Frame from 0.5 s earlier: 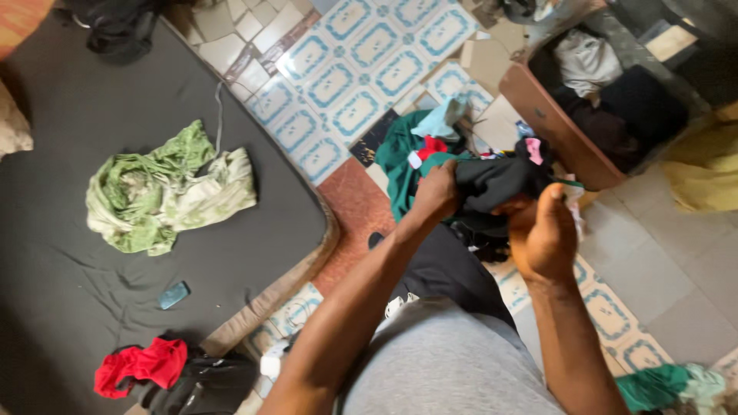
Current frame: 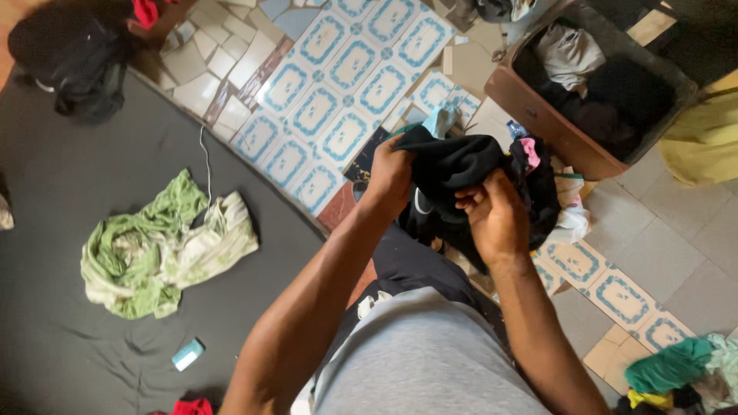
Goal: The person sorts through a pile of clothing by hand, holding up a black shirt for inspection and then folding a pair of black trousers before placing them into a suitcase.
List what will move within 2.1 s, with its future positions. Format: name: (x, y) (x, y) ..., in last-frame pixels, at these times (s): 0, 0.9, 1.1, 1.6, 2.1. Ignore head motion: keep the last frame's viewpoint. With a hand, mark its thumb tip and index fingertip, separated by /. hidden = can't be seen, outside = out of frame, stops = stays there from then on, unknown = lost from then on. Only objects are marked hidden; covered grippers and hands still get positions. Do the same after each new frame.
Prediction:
black garment: (452, 167) (470, 180) (495, 202) (567, 318) outside
left hand: (419, 151)/(428, 136) (437, 161)/(447, 163) (471, 175)/(478, 184) (565, 294)/(578, 302) outside
right hand: (499, 175)/(480, 173) (525, 174)/(515, 160) (540, 203)/(542, 182) (536, 324)/(567, 318) outside

